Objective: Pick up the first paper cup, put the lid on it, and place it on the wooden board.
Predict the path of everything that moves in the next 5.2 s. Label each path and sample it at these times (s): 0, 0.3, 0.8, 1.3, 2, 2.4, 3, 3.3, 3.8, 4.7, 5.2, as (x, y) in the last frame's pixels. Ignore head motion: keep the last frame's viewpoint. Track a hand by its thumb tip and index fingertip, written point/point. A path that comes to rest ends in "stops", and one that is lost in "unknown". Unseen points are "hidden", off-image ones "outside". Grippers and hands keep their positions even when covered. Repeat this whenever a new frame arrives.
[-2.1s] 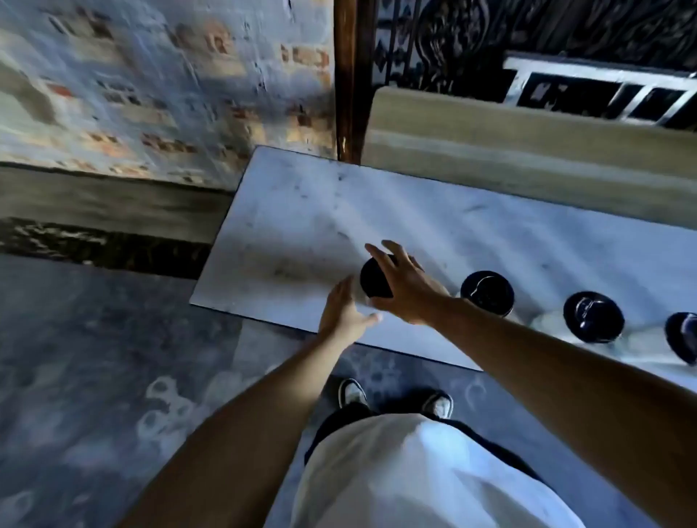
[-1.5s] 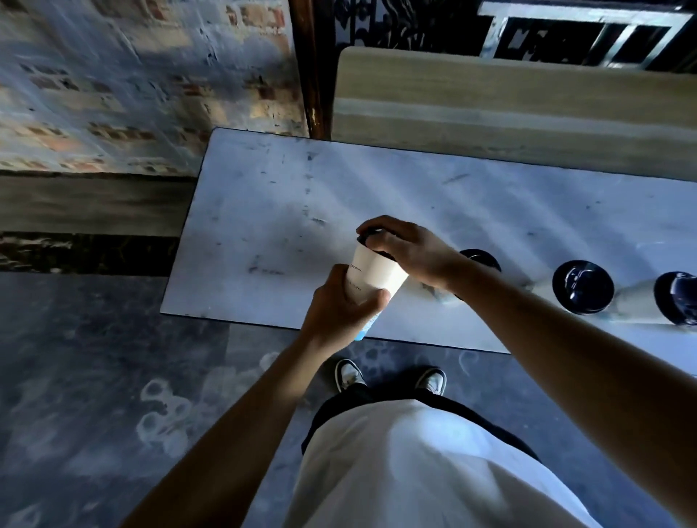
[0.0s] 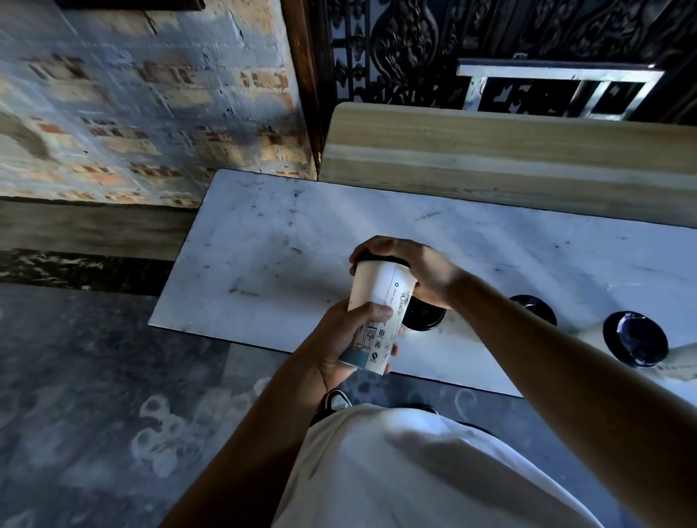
white paper cup with black lid: (378, 311) (374, 309) (362, 300) (375, 317) (370, 311) (366, 307) (372, 308) (369, 311) (370, 306) (381, 295) (371, 292)
left hand: (393, 317)/(398, 310) (386, 301)/(403, 311) (345, 270)/(381, 293) (342, 285)/(346, 281) (347, 286)/(353, 273) (332, 292)/(355, 277) (324, 315)/(360, 289) (325, 305)/(353, 298) (342, 295)/(346, 295) (341, 301)/(365, 279) (333, 293)/(348, 279)
right hand: (371, 248)/(354, 264) (377, 234)/(352, 256) (386, 282)/(367, 274) (391, 291)/(365, 288) (393, 292)/(370, 287) (390, 306)/(380, 271) (392, 290)/(374, 283) (397, 290)/(376, 280) (391, 287)/(373, 280) (400, 276)/(369, 280) (401, 272)/(387, 256)

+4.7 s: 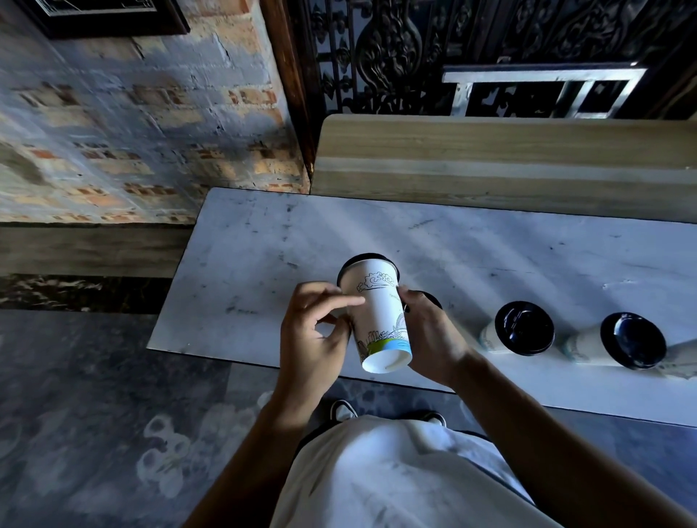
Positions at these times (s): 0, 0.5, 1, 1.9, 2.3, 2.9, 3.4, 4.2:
white paper cup with black lid: (377, 311) (365, 309) (367, 308) (367, 318) (362, 317) (359, 311) (359, 311) (363, 305)
left hand: (336, 321)/(359, 298) (327, 314)/(341, 300) (336, 311)/(337, 302) (329, 330)/(340, 312) (343, 319)/(338, 302) (332, 324)/(334, 294) (330, 328)/(335, 297) (349, 326)/(338, 292)
right hand: (394, 292)/(363, 297) (395, 287)/(379, 273) (389, 294)/(372, 291) (388, 292)/(370, 286) (391, 317)/(376, 278) (385, 322)/(375, 280) (377, 317)/(366, 296) (382, 317)/(378, 282)

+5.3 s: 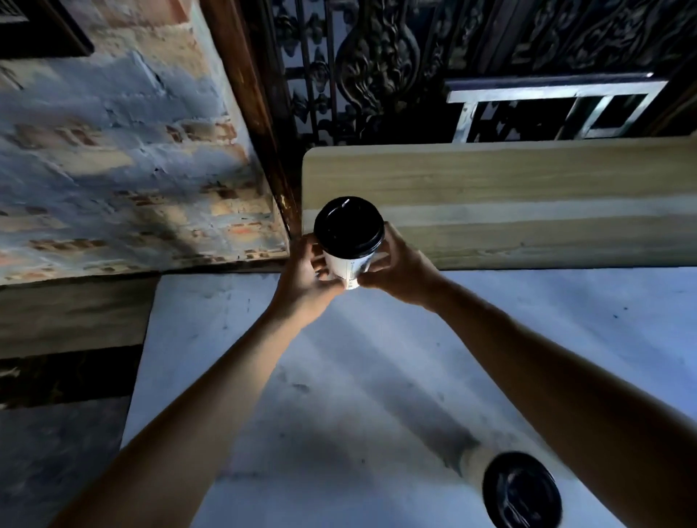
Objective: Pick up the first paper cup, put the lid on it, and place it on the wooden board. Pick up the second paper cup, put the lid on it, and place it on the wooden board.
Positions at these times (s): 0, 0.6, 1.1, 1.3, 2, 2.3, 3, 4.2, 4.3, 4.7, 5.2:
white paper cup with black lid: (348, 248) (329, 195) stops
white paper cup with black lid: (505, 481) (505, 481) (505, 481) (505, 481) (505, 481) (505, 481) (538, 514) outside outside outside outside
left hand: (340, 282)/(330, 241) (317, 226)/(316, 199) (321, 232)/(300, 190) (323, 244)/(292, 208) (424, 372)/(430, 347) (446, 462)/(462, 416) outside/(501, 480) outside outside outside outside
right hand: (358, 275)/(363, 229) (334, 218)/(339, 187) (338, 225)/(353, 182) (351, 237)/(365, 196) (495, 356)/(486, 314) (537, 446)/(516, 398) (572, 475)/(557, 468) (610, 494)/(578, 498) (620, 496)/(570, 496) (626, 497)/(584, 502) (629, 462)/(577, 452)

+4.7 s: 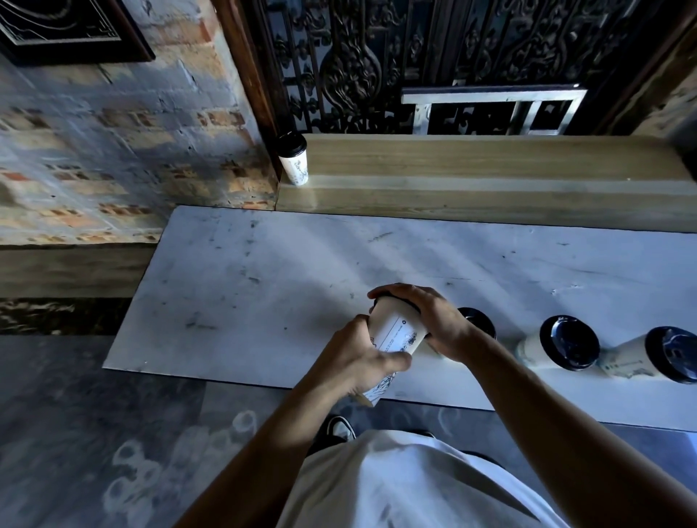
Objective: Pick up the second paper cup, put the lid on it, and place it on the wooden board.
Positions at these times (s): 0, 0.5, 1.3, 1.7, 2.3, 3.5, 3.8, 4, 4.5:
white paper cup with black lid: (389, 345) (373, 326) (389, 341) (389, 337) stops
left hand: (409, 356)/(388, 334) (378, 294)/(379, 319) (368, 315)/(370, 305) (369, 324)/(373, 306) (361, 328)/(367, 306) (353, 326)/(360, 313) (348, 330)/(359, 314) (347, 329)/(358, 314) (355, 340)/(365, 322)
right hand: (396, 291)/(374, 296) (409, 279)/(386, 280) (404, 323)/(387, 319) (402, 323)/(386, 321) (413, 316)/(399, 305) (404, 332)/(399, 301) (401, 331)/(399, 302) (402, 328)/(397, 304) (404, 321)/(388, 314)

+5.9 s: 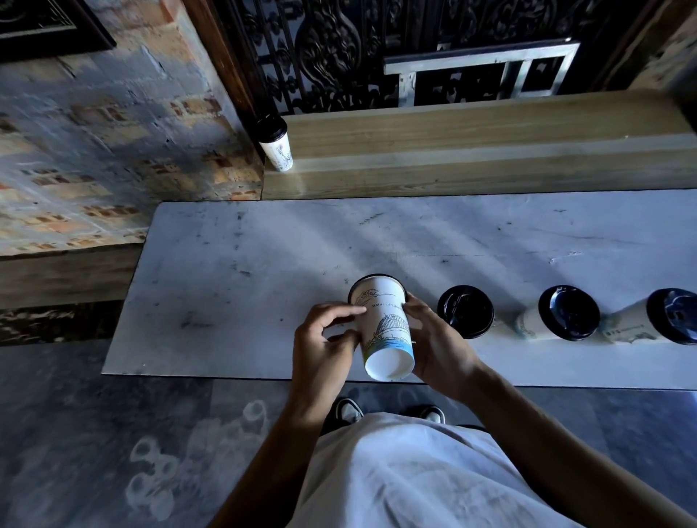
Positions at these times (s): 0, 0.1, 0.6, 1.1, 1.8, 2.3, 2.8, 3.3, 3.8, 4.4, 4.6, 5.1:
white paper cup with black lid: (383, 327) (381, 328) (379, 326) (374, 329) (371, 319) (377, 314) (374, 276) (349, 164) (341, 137) (345, 141) stops
left hand: (348, 333)/(362, 312) (347, 328)/(360, 315) (349, 326)/(353, 316) (343, 330)/(355, 314) (344, 322)/(348, 311) (356, 317)/(355, 306) (362, 295)/(348, 271) (344, 198)/(333, 174) (338, 159)/(334, 141) (342, 153)/(335, 152) (339, 174)/(321, 149) (372, 203)/(360, 184)
right hand: (401, 307)/(384, 299) (402, 304)/(382, 296) (400, 313)/(382, 302) (391, 322)/(379, 304) (393, 326)/(382, 296) (389, 315)/(382, 298) (373, 298)/(375, 284) (353, 199)/(354, 172) (347, 161)/(352, 137) (353, 169)/(357, 151) (362, 173)/(373, 143) (390, 194)/(402, 173)

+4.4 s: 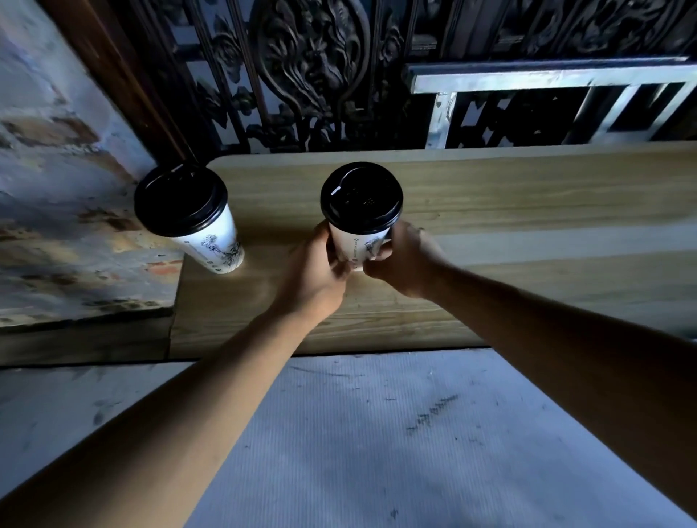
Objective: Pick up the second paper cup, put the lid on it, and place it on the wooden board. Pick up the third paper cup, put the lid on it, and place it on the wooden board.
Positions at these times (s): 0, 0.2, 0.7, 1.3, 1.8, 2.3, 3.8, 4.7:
left hand: (354, 248)/(332, 232) (344, 285)/(303, 230) (497, 473)/(436, 379) outside unknown
right hand: (369, 269)/(375, 230) (391, 282)/(407, 218) (541, 429)/(535, 334) unknown

